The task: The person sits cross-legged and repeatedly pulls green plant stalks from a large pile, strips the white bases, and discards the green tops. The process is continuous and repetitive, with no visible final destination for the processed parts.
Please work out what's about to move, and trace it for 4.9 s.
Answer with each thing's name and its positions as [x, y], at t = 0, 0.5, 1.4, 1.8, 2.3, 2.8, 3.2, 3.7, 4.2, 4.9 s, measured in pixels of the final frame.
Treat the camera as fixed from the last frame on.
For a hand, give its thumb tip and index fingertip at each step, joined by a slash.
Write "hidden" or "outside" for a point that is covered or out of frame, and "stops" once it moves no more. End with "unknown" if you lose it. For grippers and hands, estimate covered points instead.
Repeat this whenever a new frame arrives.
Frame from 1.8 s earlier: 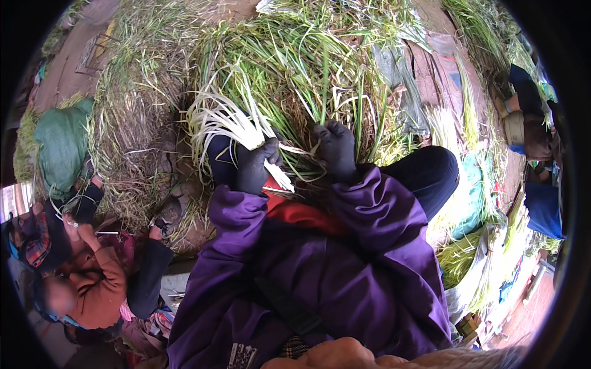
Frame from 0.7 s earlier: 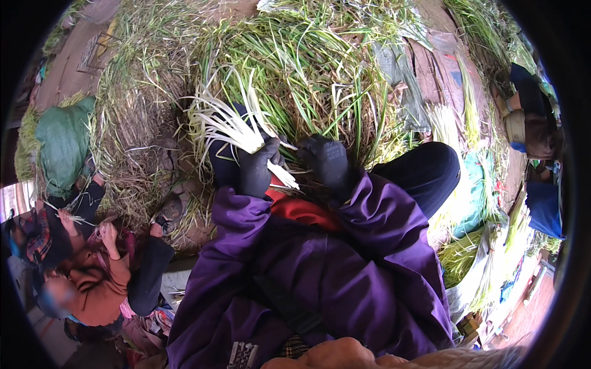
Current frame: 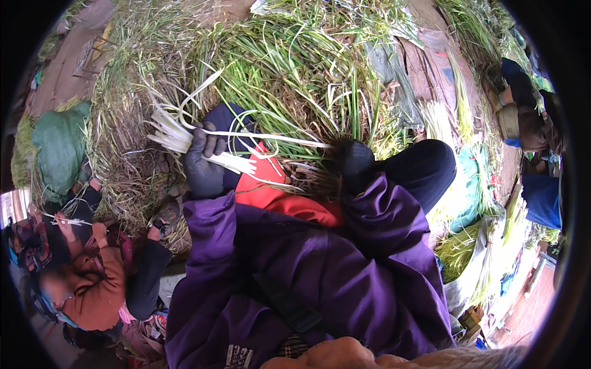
bundle of peeled white stalks: [187, 144] [193, 158] [163, 171] [174, 164] [199, 153] [229, 165] [229, 161] [245, 153] [269, 147] [262, 145]
single plant stalk: [245, 135] [236, 158] [220, 153] [224, 158] [239, 152] [257, 168] [259, 166] hidden hidden hidden
single plant stalk: hidden hidden hidden hidden hidden hidden hidden hidden [307, 116] [290, 146]
left hand: [199, 133]/[197, 127] [210, 155]/[213, 146] [158, 158]/[160, 151] [177, 155]/[178, 145] [215, 150]/[219, 137] [250, 162]/[251, 159] [247, 160]/[252, 154] [260, 151]/[269, 151] [297, 150]/[297, 143] [286, 146]/[284, 141]
right hand: [330, 150]/[333, 152] [285, 165]/[285, 138] [353, 145]/[345, 152] [305, 170]/[296, 153] [278, 178]/[279, 179] [303, 187]/[305, 182] [309, 188]/[304, 178] [334, 146]/[337, 145] [335, 147]/[335, 148] [327, 185]/[329, 180]

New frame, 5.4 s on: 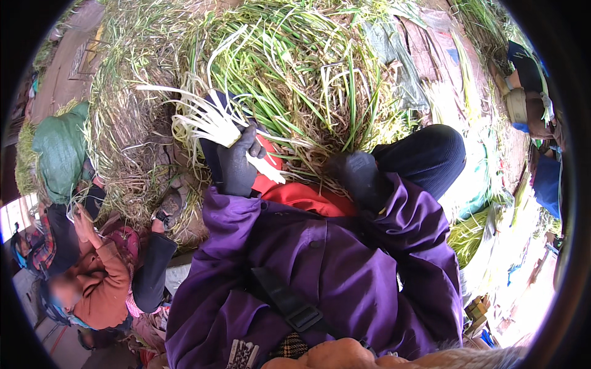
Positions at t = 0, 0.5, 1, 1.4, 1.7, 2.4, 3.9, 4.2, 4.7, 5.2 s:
bundle of peeled white stalks: [226, 135] [238, 131] [246, 133] [245, 135] [241, 138] [173, 146] [173, 138] [178, 139] [228, 166] [211, 158]
single plant stalk: [263, 134] [271, 130] [277, 138] [276, 136] [274, 140] [223, 133] [231, 132] [234, 129] [247, 159] [219, 140]
left hand: [251, 131]/[251, 125] [264, 129]/[261, 123] [273, 136]/[270, 127] [272, 138]/[268, 126] [269, 139]/[267, 129] [192, 134]/[186, 125] [191, 124]/[185, 115] [194, 126]/[189, 116] [251, 166]/[255, 150] [232, 153]/[235, 143]
right hand: [337, 171]/[333, 167] [287, 137]/[286, 133] [319, 109]/[316, 115] [320, 125]/[316, 113] [294, 136]/[293, 136] [324, 149]/[320, 136] [297, 166]/[292, 173] [300, 169]/[299, 174] [280, 185]/[282, 181] [279, 126]/[280, 118]

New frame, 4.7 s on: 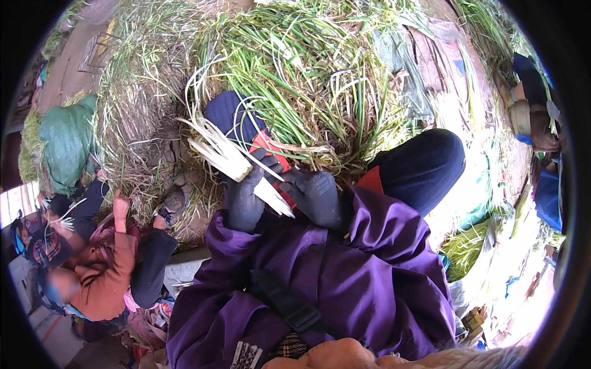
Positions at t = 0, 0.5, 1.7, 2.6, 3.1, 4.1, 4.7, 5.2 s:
bundle of peeled white stalks: [235, 166] [219, 156] [244, 119] [251, 123] [243, 124] [239, 135] [223, 143] [238, 140]
single plant stalk: [254, 160] [228, 140] hidden hidden hidden hidden hidden hidden
single plant stalk: hidden hidden [289, 71] [272, 116] [276, 119] [272, 137] [257, 147] [271, 148]
left hand: [258, 167]/[262, 151] [240, 153]/[243, 144] [271, 118]/[269, 113] [276, 124]/[273, 121] [267, 122]/[266, 118] [260, 133]/[265, 131] [247, 142]/[249, 136] [260, 139]/[263, 136]
right hand: [285, 187]/[287, 183] [286, 129]/[288, 121] [304, 97]/[304, 89] [289, 116]/[291, 114] [340, 110]/[341, 113] [302, 105]/[301, 113] [294, 125]/[296, 125] [288, 163]/[291, 157]

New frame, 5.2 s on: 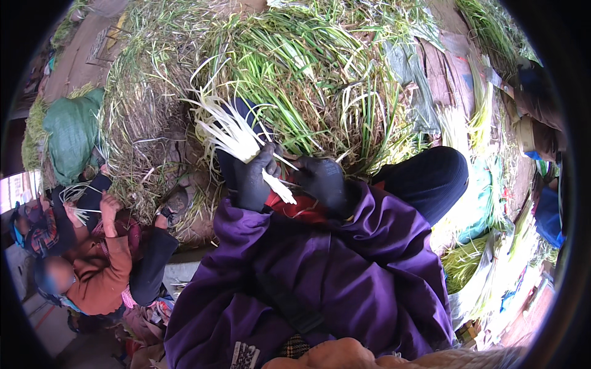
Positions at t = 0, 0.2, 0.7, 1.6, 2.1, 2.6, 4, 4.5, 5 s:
bundle of peeled white stalks: [247, 149] [240, 143] [202, 142] [240, 167] [248, 167] [229, 154] [178, 210] [174, 211] [164, 190]
single plant stalk: [279, 158] [279, 155] [247, 159] [270, 189] [278, 179] [267, 170] [219, 216] hidden hidden
handful of green leaf scraps: hidden hidden hidden hidden [301, 131] [301, 131] [288, 155] [270, 213] [288, 221]
left hand: [269, 149]/[271, 146] [261, 142]/[264, 142] [219, 136]/[223, 135] [256, 171]/[263, 168] [264, 169]/[270, 164] [245, 153]/[251, 151] [191, 210]/[195, 200] [163, 206]/[166, 200] [167, 193]/[168, 186]
right hand: [295, 174]/[298, 168] [310, 177]/[314, 172] [364, 156]/[360, 157] [317, 147]/[317, 141] [295, 191]/[295, 187] [373, 140]/[392, 145] [313, 185]/[320, 153] [325, 208]/[306, 182] [373, 181]/[323, 156]

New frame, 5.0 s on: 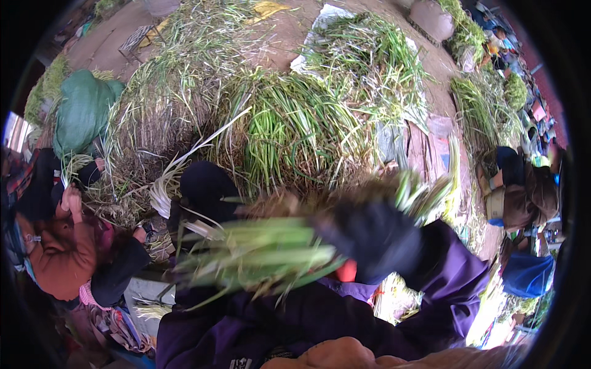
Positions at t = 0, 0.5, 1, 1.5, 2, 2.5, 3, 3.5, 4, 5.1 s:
bundle of peeled white stalks: [166, 203] [158, 231] [126, 250] [94, 278] [192, 210] [226, 204] stops
single plant stalk: hidden hidden hidden hidden [226, 225] [248, 217] [249, 215] [252, 215] [255, 215] hidden
handful of green leaf scraps: [295, 240] [394, 24] [365, 63] hidden hidden hidden hidden hidden hidden hidden
bunch of unpeeled green stalks: hidden hidden hidden hidden hidden hidden [303, 131] [304, 122] [305, 133] [297, 151]
left hand: [167, 207]/[171, 201] [160, 230]/[162, 222] [126, 253]/[127, 245] [97, 282]/[100, 280] [205, 215]/[209, 209] [242, 209]/[246, 209] [244, 207]/[248, 206] [245, 208]/[249, 205] [247, 205]/[250, 203] [243, 207]/[248, 206]
right hand: [352, 226]/[325, 202] [323, 104]/[321, 90] [266, 206]/[263, 198] [310, 168]/[322, 157] [306, 165]/[322, 150] [315, 152]/[327, 149] [307, 170]/[317, 150] [316, 162]/[315, 151] [299, 176]/[319, 155] [299, 198]/[308, 185]

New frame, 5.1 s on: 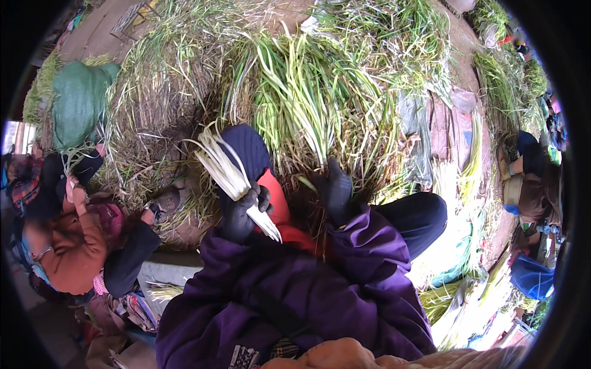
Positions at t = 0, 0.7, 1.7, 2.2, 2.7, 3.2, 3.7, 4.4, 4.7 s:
bundle of peeled white stalks: [236, 187] [248, 178] [262, 137] [256, 134] [228, 132] [225, 136] [174, 142] [151, 161] [188, 142]
single plant stalk: hidden hidden [289, 135] [287, 152] [270, 150] [267, 150] [235, 153] [213, 158] [239, 143]
left hand: [251, 192]/[257, 189] [271, 186]/[272, 180] [282, 146]/[282, 142] [279, 145]/[275, 144] [252, 138]/[249, 132] [247, 141]/[245, 133] [191, 139]/[186, 127] [179, 149]/[168, 146] [212, 138]/[206, 134]
right hand: [314, 176]/[325, 161] [315, 145]/[321, 136] [303, 170]/[299, 160] [300, 202]/[300, 195] [323, 225]/[321, 214] [297, 160]/[295, 163] [318, 195]/[324, 189] [273, 185]/[278, 183] [296, 198]/[295, 201]

